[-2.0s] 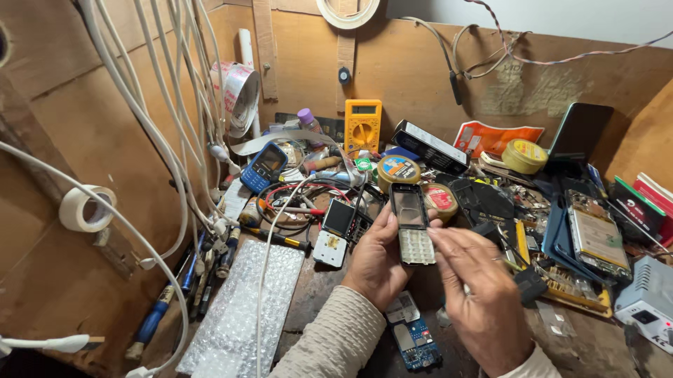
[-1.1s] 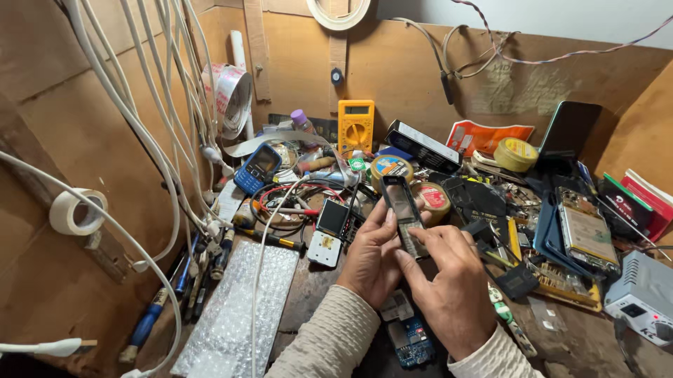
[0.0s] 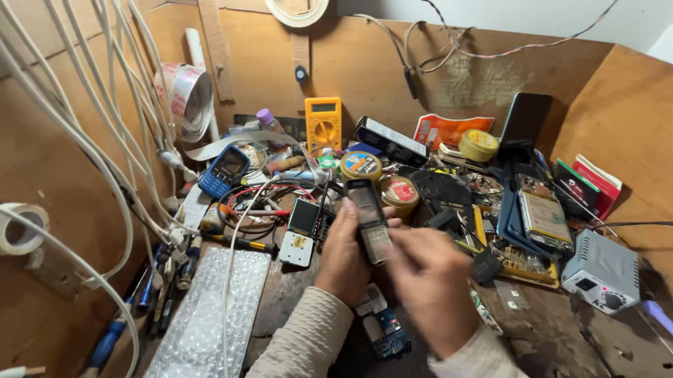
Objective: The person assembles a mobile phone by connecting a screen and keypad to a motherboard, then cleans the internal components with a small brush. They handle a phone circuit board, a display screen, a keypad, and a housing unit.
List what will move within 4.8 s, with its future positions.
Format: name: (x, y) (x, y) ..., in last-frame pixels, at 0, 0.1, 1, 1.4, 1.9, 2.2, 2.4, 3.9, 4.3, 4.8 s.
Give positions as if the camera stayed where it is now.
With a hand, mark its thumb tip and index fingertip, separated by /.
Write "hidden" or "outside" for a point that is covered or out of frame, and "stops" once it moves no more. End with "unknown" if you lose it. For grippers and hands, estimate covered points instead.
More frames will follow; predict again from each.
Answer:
black phone front housing: (370, 220) (370, 223) (377, 229) (377, 231) (373, 225) (377, 217) (414, 210) (362, 209) (363, 215) (372, 222)
green and white toothbrush: (483, 309) (475, 299) (412, 218) (386, 220) (396, 223) (425, 218) (464, 218) (377, 220) (381, 215) (407, 222)
left hand: (345, 201)/(373, 198) (340, 207)/(368, 200) (351, 210)/(371, 197) (356, 209)/(372, 196) (347, 207)/(364, 194) (361, 195)/(375, 183) (419, 240)/(406, 181) (350, 207)/(367, 194) (352, 207)/(365, 192) (350, 206)/(361, 197)
right hand: (387, 249)/(393, 234) (442, 250)/(450, 249) (405, 216)/(404, 196) (390, 231)/(381, 203) (392, 229)/(385, 202) (418, 222)/(422, 220) (452, 225)/(454, 222) (370, 223)/(365, 191) (371, 216)/(369, 186) (393, 229)/(387, 207)

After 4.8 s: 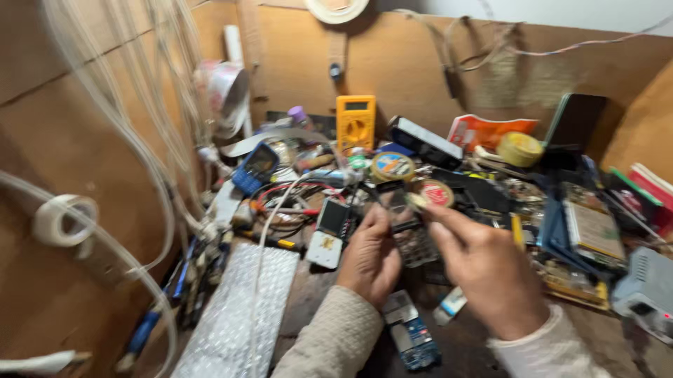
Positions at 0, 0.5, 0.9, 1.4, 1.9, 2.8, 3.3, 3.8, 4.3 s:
green and white toothbrush: (450, 229) (432, 226) (448, 238) (466, 232) (484, 247) (425, 235) (445, 227) (449, 248) (420, 263)
right hand: (431, 234)/(424, 209) (422, 233)/(415, 204) (435, 228)/(430, 204) (449, 229)/(445, 203) (475, 256)/(469, 234) (417, 231)/(418, 208) (414, 220)/(414, 199) (435, 238)/(428, 219) (416, 255)/(413, 223)

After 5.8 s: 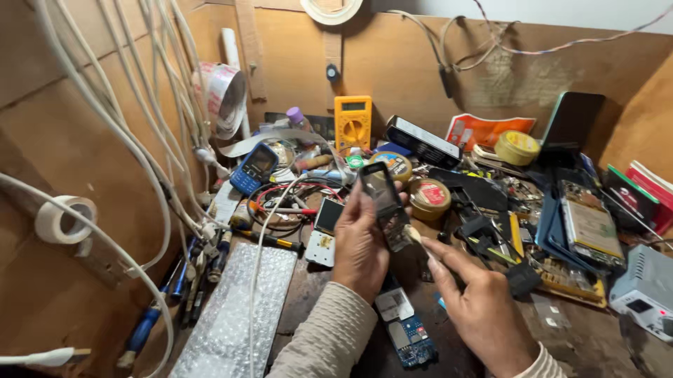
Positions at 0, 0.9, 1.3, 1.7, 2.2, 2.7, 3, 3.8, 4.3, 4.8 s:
black phone front housing: (387, 206) (392, 214) (398, 217) (399, 218) (407, 220) (401, 213) (404, 219) (401, 223) (402, 219) (400, 215)
green and white toothbrush: (442, 262) (456, 278) (432, 239) (426, 227) (463, 234) (403, 224) (465, 233) (437, 248) (417, 260) (408, 235)
left hand: (365, 195)/(370, 173) (374, 196)/(378, 174) (375, 203)/(391, 184) (378, 202)/(397, 191) (379, 201)/(401, 190) (381, 206)/(398, 191) (378, 203)/(398, 186) (376, 203)/(396, 187) (379, 206)/(398, 191) (382, 215)/(396, 197)
right hand: (423, 266)/(418, 239) (452, 269)/(449, 242) (421, 242)/(420, 213) (416, 231)/(416, 204) (442, 241)/(438, 224) (396, 224)/(396, 204) (461, 239)/(453, 220) (420, 251)/(419, 225) (418, 250)/(419, 226) (406, 231)/(407, 209)

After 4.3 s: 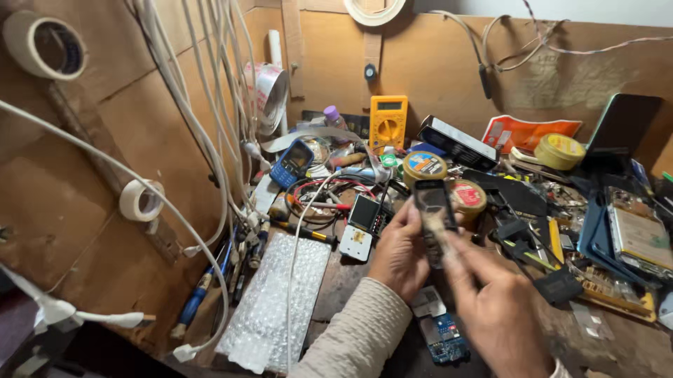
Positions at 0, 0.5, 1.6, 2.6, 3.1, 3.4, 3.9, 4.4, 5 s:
black phone front housing: (436, 218) (435, 215) (448, 232) (442, 226) (440, 226) (438, 222) stops
green and white toothbrush: (454, 258) (445, 233) (476, 207) (471, 228) (479, 240) (464, 259) (463, 254) (455, 240) (458, 266)
left hand: (414, 205)/(433, 190) (416, 214)/(431, 197) (428, 211)/(435, 188) (421, 206)/(427, 184) (418, 206)/(426, 182) (415, 206)/(428, 184) (411, 205)/(424, 186) (417, 206)/(424, 184) (409, 202)/(424, 183)
right hand: (456, 248)/(457, 225) (444, 230)/(445, 208) (460, 212)/(462, 187) (467, 226)/(467, 204) (466, 239)/(470, 221) (462, 256)/(460, 235) (455, 250)/(453, 226) (449, 246)/(445, 230) (451, 257)/(453, 233)

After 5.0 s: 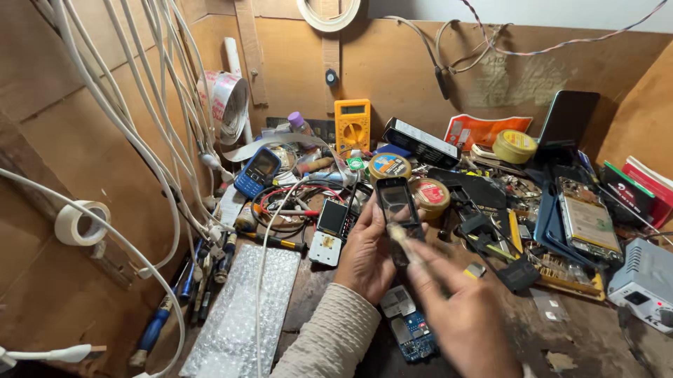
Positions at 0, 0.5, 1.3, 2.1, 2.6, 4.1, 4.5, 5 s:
black phone front housing: (401, 218) (401, 218) (399, 220) (392, 215) (394, 217) (384, 218) (390, 219) (393, 220)
rubber phone keypad: hidden hidden hidden (439, 266) (439, 266) (439, 266) (432, 248) (427, 223)
green and white toothbrush: (423, 265) (425, 256) (436, 249) (424, 285) (434, 255) hidden hidden hidden
left hand: (375, 204)/(389, 184) (377, 205)/(390, 185) (374, 206)/(388, 186) (362, 201)/(376, 183) (369, 202)/(381, 182) (357, 204)/(379, 192) (362, 204)/(385, 194) (367, 207)/(381, 190)
right hand: (415, 256)/(417, 232) (420, 257)/(421, 235) (432, 242)/(427, 225) (426, 283)/(427, 258) (433, 260)/(433, 240) (439, 267)/(454, 248) (434, 257)/(446, 244) (432, 234)/(435, 212)

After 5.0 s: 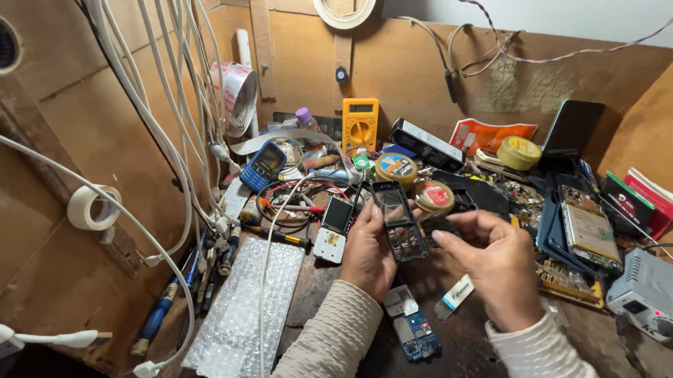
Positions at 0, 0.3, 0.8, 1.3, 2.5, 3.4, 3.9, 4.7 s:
black phone front housing: (400, 220) (397, 219) (397, 218) (397, 218) (398, 217) (410, 216) (426, 210) (424, 206)
rubber phone keypad: (441, 224) (402, 240) (402, 236) (405, 241) (399, 247) (417, 240) (434, 236) (436, 233)
left hand: (375, 207)/(389, 190) (379, 206)/(392, 189) (378, 207)/(389, 189) (378, 206)/(391, 191) (380, 208)/(390, 187) (416, 231)/(409, 191) (424, 224)/(394, 189) (425, 219)/(425, 221)
right hand: (440, 235)/(443, 214) (412, 245)/(405, 227) (414, 262)/(400, 237) (422, 247)/(419, 222) (397, 267)/(405, 225) (431, 235)/(430, 228) (442, 230)/(442, 227) (439, 231)/(449, 222)

